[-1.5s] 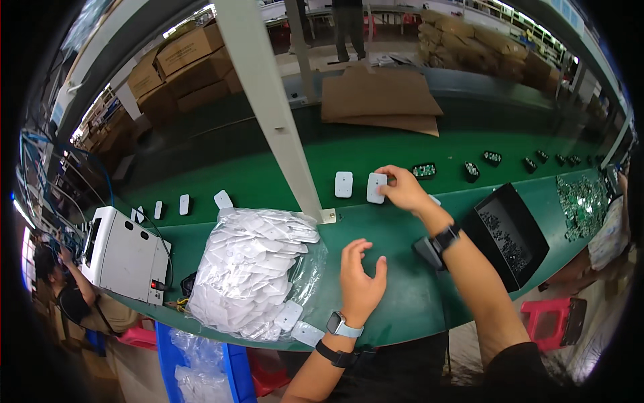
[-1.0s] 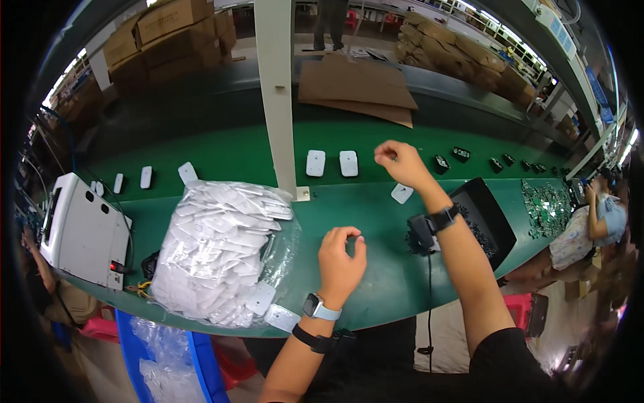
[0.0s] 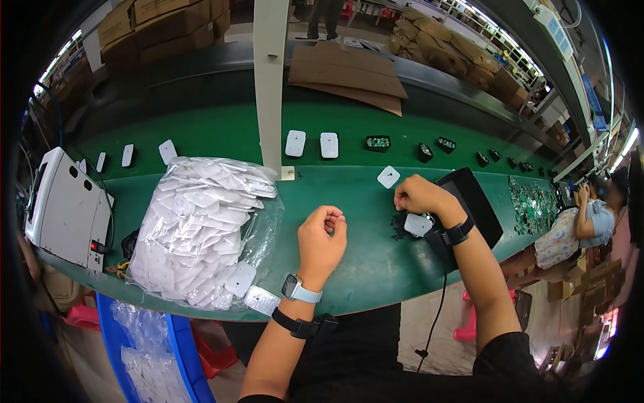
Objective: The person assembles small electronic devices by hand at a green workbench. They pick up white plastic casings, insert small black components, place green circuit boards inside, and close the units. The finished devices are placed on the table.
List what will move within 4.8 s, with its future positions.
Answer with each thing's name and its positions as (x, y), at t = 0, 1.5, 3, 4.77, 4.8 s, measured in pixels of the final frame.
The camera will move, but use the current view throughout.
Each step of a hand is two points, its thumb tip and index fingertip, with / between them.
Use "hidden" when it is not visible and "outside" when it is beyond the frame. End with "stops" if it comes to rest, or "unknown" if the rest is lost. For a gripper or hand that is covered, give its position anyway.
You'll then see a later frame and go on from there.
white plastic cover: (262, 300) (284, 294) (329, 215) (313, 191) (314, 193)
black casing with circuit board: (377, 143) (377, 143) (377, 143) (347, 190) (345, 193)
small black pin: hidden (330, 224) (332, 215) (312, 192) (312, 194)
left hand: (341, 216)/(339, 214) (276, 305)/(274, 297) (320, 210)/(332, 220) (297, 201)/(310, 194) (299, 201)/(310, 194)
right hand: (402, 204)/(400, 205) (335, 226)/(333, 225) (338, 222)/(344, 218) (353, 189)/(347, 177) (350, 193)/(344, 181)

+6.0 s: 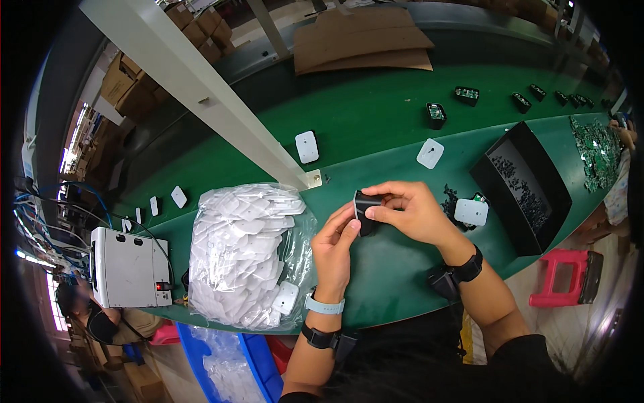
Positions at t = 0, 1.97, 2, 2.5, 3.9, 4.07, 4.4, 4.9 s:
assembled black device with white cover: (307, 147) hidden hidden (295, 140) (333, 201) stops
white plastic cover: (357, 209) (332, 138) stops
black casing with circuit board: (368, 212) (335, 141) stops
left hand: (356, 224)/(354, 205) (365, 214)/(365, 213) (365, 214)/(365, 213) (358, 217)/(357, 218) (330, 214)/(321, 198) (329, 216)/(322, 199) (330, 219)/(318, 203) (327, 220)/(317, 205)
right hand: (369, 211)/(365, 196) (356, 120)/(355, 105) (355, 120)/(354, 104) (292, 158)/(296, 139) (343, 224)/(343, 199) stops

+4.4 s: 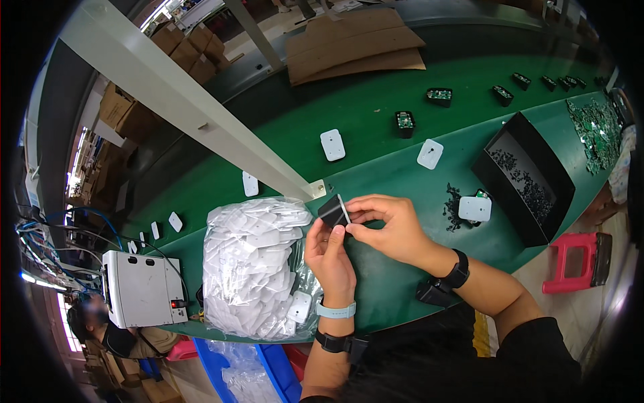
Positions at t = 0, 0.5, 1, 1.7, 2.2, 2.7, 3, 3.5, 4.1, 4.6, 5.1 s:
assembled black device with white cover: (335, 212) (335, 213) (338, 213) (347, 159) (345, 141) (330, 150) stops
white plastic cover: (299, 306) (299, 306) (299, 306) (299, 306) (299, 306) (299, 306) (299, 306) (303, 298) (323, 269) (360, 217) (359, 214)
small black pin: hidden hidden hidden hidden hidden hidden hidden hidden (362, 217) (369, 204) (372, 205)
left hand: (336, 228)/(323, 213) (333, 229)/(322, 215) (340, 230)/(329, 217) (339, 217)/(347, 210) (351, 216)/(359, 213) (353, 217)/(357, 215) (367, 266)/(363, 264) (307, 303)/(295, 290) (314, 259)/(317, 256) (353, 212)/(357, 202) (361, 217)/(340, 196)
right hand: (350, 230)/(347, 209) (352, 231)/(345, 207) (352, 228)/(349, 211) (363, 153)/(353, 138) (360, 135)/(356, 122) (422, 156)/(424, 153) (453, 182)/(452, 181) (450, 182)/(449, 181) (368, 220)/(370, 216) (376, 207)/(370, 201) (376, 209)/(373, 201)

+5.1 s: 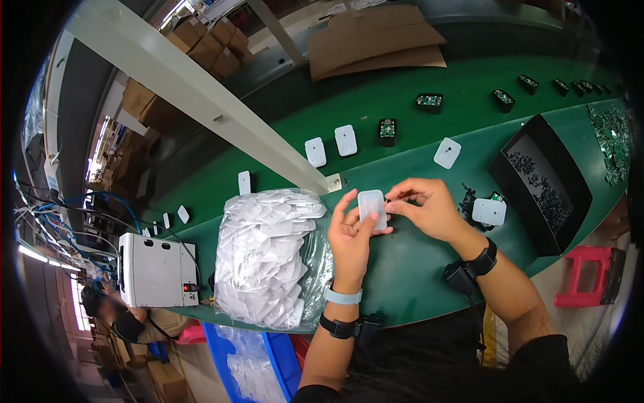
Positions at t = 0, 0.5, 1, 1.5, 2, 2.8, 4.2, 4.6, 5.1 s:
white plastic cover: (372, 210) (371, 219) (383, 220) (381, 221) (342, 215) (350, 203) (384, 225) (339, 206) (351, 200)
black casing with circuit board: (386, 132) (386, 132) (386, 132) (386, 132) (386, 132) (386, 132) (386, 132) (352, 143) (388, 185)
small black pin: (386, 201) hidden hidden hidden (381, 207) hidden hidden (340, 200) (353, 197)
left hand: (374, 213)/(355, 190) (375, 216)/(370, 199) (387, 220)/(388, 211) (384, 224)/(385, 215) (348, 214)/(333, 198) (353, 207)/(342, 194) (388, 227)/(389, 221) (337, 206)/(339, 199) (340, 205)/(353, 192)
right hand: (390, 205)/(387, 197) (387, 218)/(387, 211) (390, 213)/(392, 207) (392, 216)/(391, 211) (411, 195)/(410, 192) (387, 208)/(390, 202) (392, 226)/(387, 215) (347, 157)/(355, 129) (400, 186)/(391, 157)

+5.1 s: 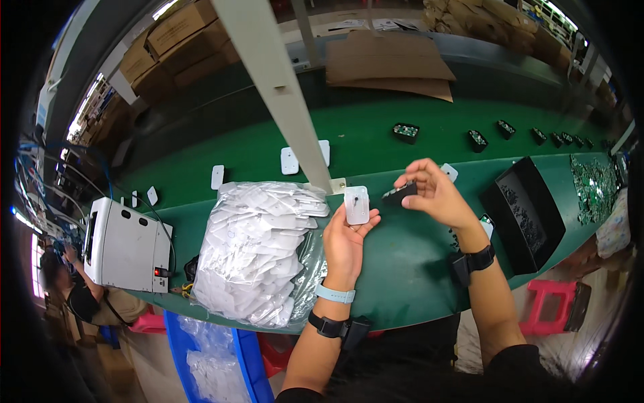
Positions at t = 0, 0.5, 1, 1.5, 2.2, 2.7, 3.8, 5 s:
white plastic cover: (356, 205) (368, 209) (380, 214) (378, 211) (392, 213) (358, 148) (328, 150) (328, 150)
black casing with circuit board: (399, 193) (399, 211) (393, 213) (390, 206) (391, 209) (358, 152) (337, 153) (337, 153)
small black pin: (356, 203) (370, 206) hidden hidden hidden hidden hidden hidden
left hand: (344, 207)/(357, 198) (361, 214)/(367, 200) (377, 223)/(381, 208) (385, 225)/(375, 208) (379, 222)/(377, 210) (381, 212)/(376, 206) (302, 231)/(303, 222) (378, 216)/(380, 201)
right hand: (406, 197)/(402, 170) (395, 208)/(399, 197) (393, 212)/(396, 199) (389, 216)/(390, 199) (390, 219)/(392, 195) (360, 151)/(363, 135) (462, 209)/(461, 210) (395, 217)/(395, 214)

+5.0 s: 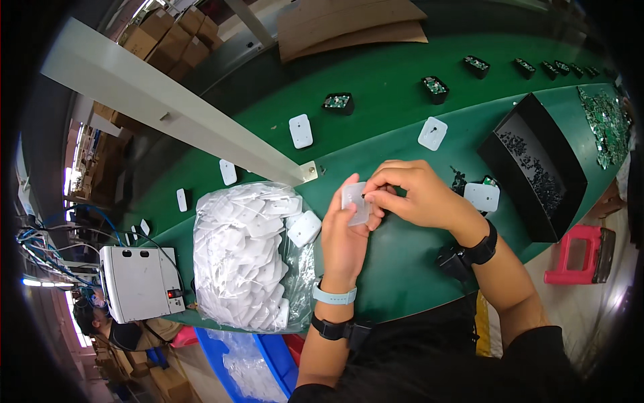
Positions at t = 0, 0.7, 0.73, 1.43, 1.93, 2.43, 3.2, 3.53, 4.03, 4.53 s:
black casing with circuit board: (338, 103) (338, 103) (338, 103) (338, 103) (338, 103) (338, 103) (338, 103) (295, 112) (369, 192) (367, 186)
white plastic cover: (354, 203) (345, 193) (344, 192) (356, 197) (354, 199) (356, 198) (342, 196) (329, 193) (344, 190) (352, 187)
small black pin: (363, 195) (364, 193) (364, 193) (361, 197) (359, 198) (361, 196) (341, 193) (328, 189) (343, 186) hidden
left hand: (353, 200)/(356, 180) (359, 202)/(350, 185) (357, 201)/(347, 186) (362, 208)/(355, 191) (360, 204)/(361, 193) (359, 203)/(366, 194) (341, 197)/(348, 194) (327, 198)/(334, 190) (342, 195)/(347, 182) (344, 195)/(356, 178)
right hand: (372, 199)/(372, 195) (371, 198)/(373, 191) (372, 198)/(374, 191) (369, 198)/(374, 192) (373, 202)/(377, 194) (370, 197)/(377, 193) (336, 131)/(340, 108) (319, 107)/(319, 99) (377, 173)/(369, 164) (369, 182)/(375, 166)

